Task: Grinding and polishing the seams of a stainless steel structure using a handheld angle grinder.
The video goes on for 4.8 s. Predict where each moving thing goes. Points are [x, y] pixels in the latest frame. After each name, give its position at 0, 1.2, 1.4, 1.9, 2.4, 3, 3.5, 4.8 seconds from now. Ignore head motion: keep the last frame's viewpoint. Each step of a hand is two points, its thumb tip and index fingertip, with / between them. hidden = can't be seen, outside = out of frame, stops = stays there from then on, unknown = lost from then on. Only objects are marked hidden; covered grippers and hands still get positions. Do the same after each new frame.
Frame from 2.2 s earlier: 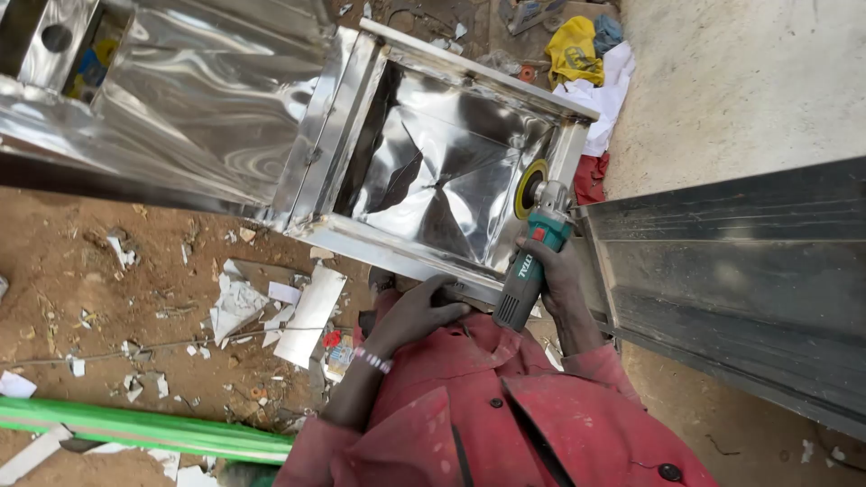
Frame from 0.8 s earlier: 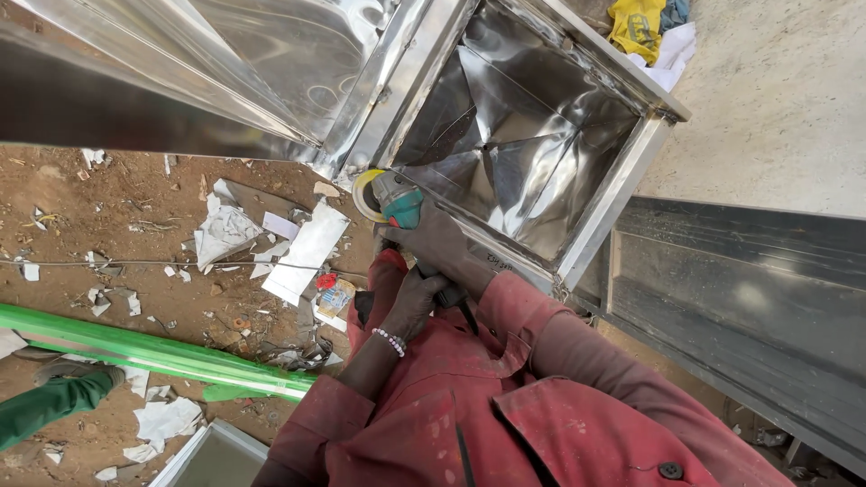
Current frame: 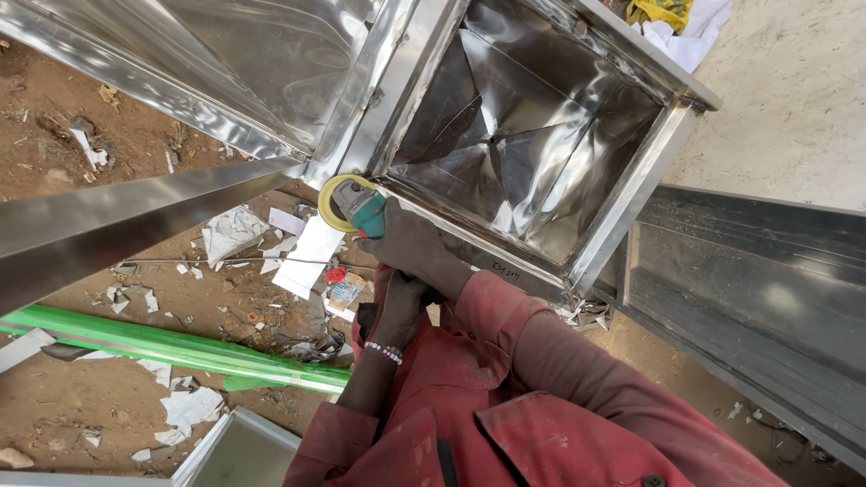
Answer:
teal angle grinder with yellow disc: [375, 222] [384, 219] [396, 230] [396, 241] [399, 244] [396, 241] [397, 245] [412, 224]
left hand: [435, 285]/[432, 268] [443, 273]/[440, 265] [456, 279]/[447, 266] [463, 277]/[449, 258] [467, 276]/[453, 258] [458, 277]/[454, 259] [462, 280]/[456, 262] [494, 262]/[475, 244]
right hand: [355, 244]/[387, 207] [361, 238]/[389, 203] [370, 248]/[393, 214] [366, 266]/[377, 235] [379, 268]/[385, 237] [381, 264]/[383, 237] [385, 269]/[396, 243] [398, 252]/[424, 207]

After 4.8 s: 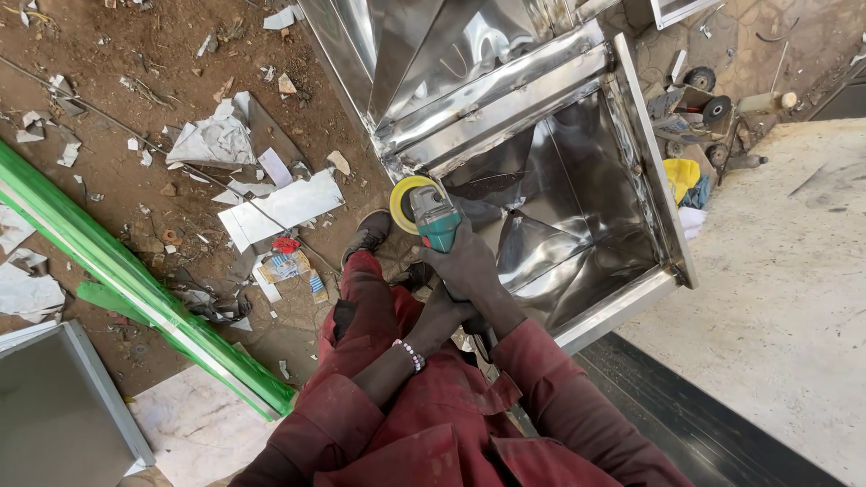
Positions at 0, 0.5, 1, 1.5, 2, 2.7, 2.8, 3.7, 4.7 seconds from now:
teal angle grinder with yellow disc: [440, 234] [431, 214] [435, 239] [458, 297] [342, 383] [225, 248] [210, 209] [297, 110] [301, 96]
left hand: [492, 307]/[476, 284] [482, 273]/[471, 264] [471, 319]/[462, 300] [434, 364]/[419, 335] [285, 461]/[296, 412] [138, 209]/[176, 197] [193, 99]/[206, 91] [362, 8]/outside [353, 6]/outside
right hand: [418, 249]/[456, 227] [411, 225]/[450, 204] [398, 245]/[447, 228] [434, 280]/[446, 287] [333, 364]/[337, 368] [231, 222]/[235, 229] [214, 185]/[220, 191] [313, 101]/[313, 100] [321, 86]/[316, 109]

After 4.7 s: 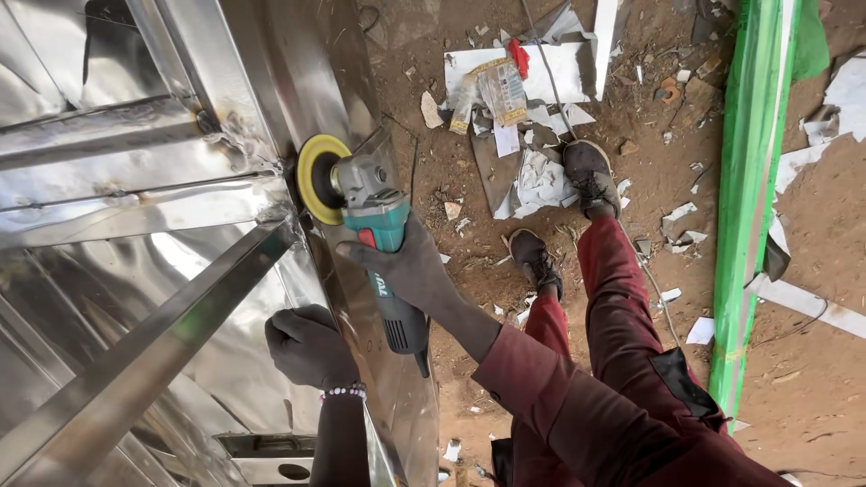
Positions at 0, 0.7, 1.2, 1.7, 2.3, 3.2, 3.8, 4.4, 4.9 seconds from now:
teal angle grinder with yellow disc: [380, 241] [385, 236] [379, 230] [375, 235] [373, 262] [376, 254] [380, 245] [383, 245] [389, 245]
right hand: [342, 251]/[373, 214] [343, 250]/[374, 214] [339, 242]/[348, 218] [336, 251]/[357, 216] [329, 286]/[356, 240] [336, 277]/[351, 242] [350, 267]/[361, 235] [348, 264]/[360, 235] [359, 275]/[369, 243]

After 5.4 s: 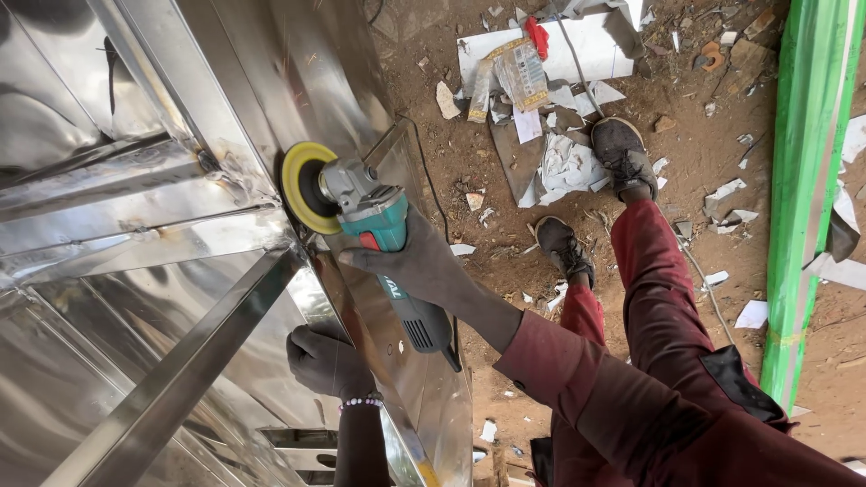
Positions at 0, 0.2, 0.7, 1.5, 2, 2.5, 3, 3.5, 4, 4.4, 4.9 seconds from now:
teal angle grinder with yellow disc: [380, 237] [383, 234] [383, 232] [376, 246] [387, 240] [385, 258] [389, 246] [385, 240] [382, 230] [374, 238] [390, 238]
left hand: [298, 325]/[311, 326] [297, 326]/[312, 327] [297, 328]/[311, 327] [297, 336]/[320, 336] [298, 338]/[324, 338] [299, 335]/[324, 332] [301, 336]/[328, 336] [299, 337]/[322, 334] [300, 339]/[324, 336] [302, 338]/[333, 336] [301, 337]/[322, 334]
right hand: [341, 255]/[362, 216] [336, 247]/[365, 206] [336, 247]/[368, 207] [339, 265]/[350, 222] [356, 262]/[363, 229] [353, 287]/[364, 255] [361, 271]/[372, 237] [351, 260]/[372, 214] [347, 245]/[362, 207] [339, 256]/[357, 216] [357, 257]/[375, 221]

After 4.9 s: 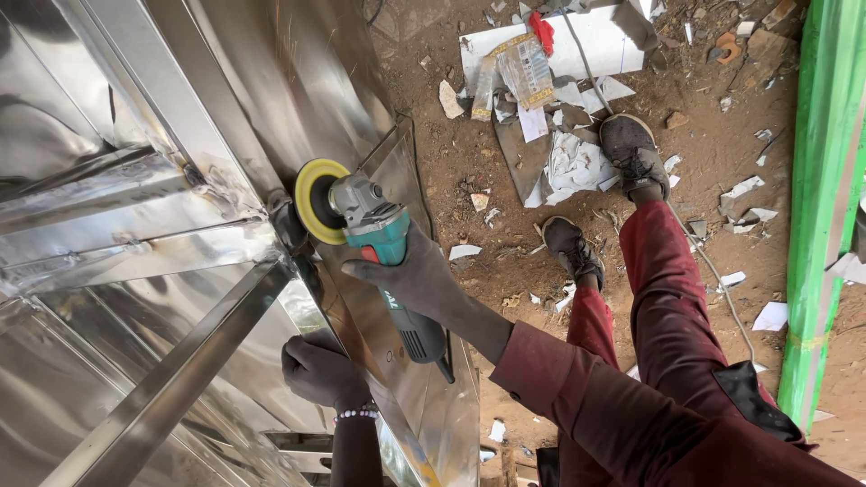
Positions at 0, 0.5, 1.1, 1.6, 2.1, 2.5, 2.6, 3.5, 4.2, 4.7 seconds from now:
teal angle grinder with yellow disc: [383, 249] [377, 266] [385, 270] [389, 265] [382, 254] [385, 267] [387, 267] [382, 249] [388, 258] [393, 269]
right hand: [349, 270]/[369, 231] [342, 292]/[352, 254] [355, 305]/[361, 262] [361, 300]/[372, 272] [352, 289]/[353, 251] [351, 294]/[378, 237] [354, 294]/[379, 242] [347, 272]/[371, 226] [357, 288]/[369, 242] [365, 306]/[372, 269]

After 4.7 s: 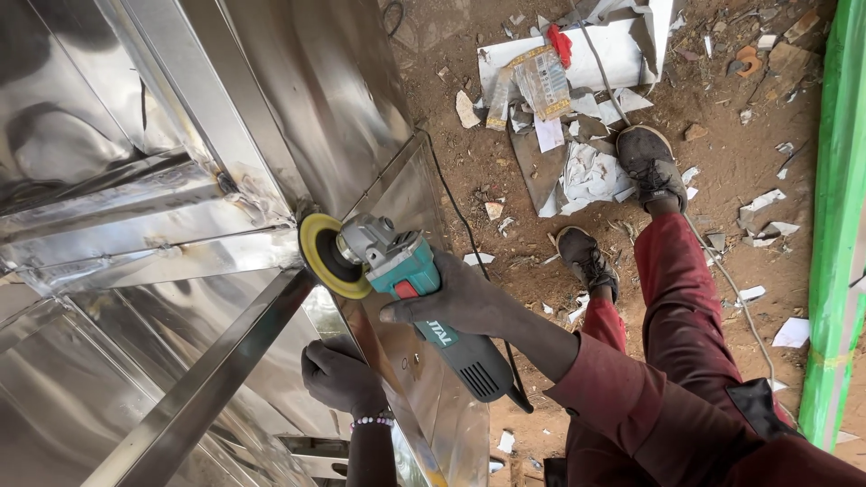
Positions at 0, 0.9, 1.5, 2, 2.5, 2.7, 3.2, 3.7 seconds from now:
teal angle grinder with yellow disc: [413, 280] [413, 258] [413, 263] [402, 259] [446, 265] [441, 257] [410, 262] [464, 212]
left hand: [315, 351]/[340, 349] [314, 354]/[334, 356] [312, 342]/[325, 343] [307, 333]/[328, 331] [314, 351]/[342, 349] [315, 349]/[340, 344] [317, 351]/[342, 345] [316, 352]/[339, 355]
right hand: [386, 317]/[392, 279] [386, 298]/[393, 265] [384, 299]/[389, 266] [369, 292]/[376, 252] [418, 293]/[428, 247] [410, 283]/[421, 243] [372, 279]/[403, 234] [428, 235]/[443, 203]

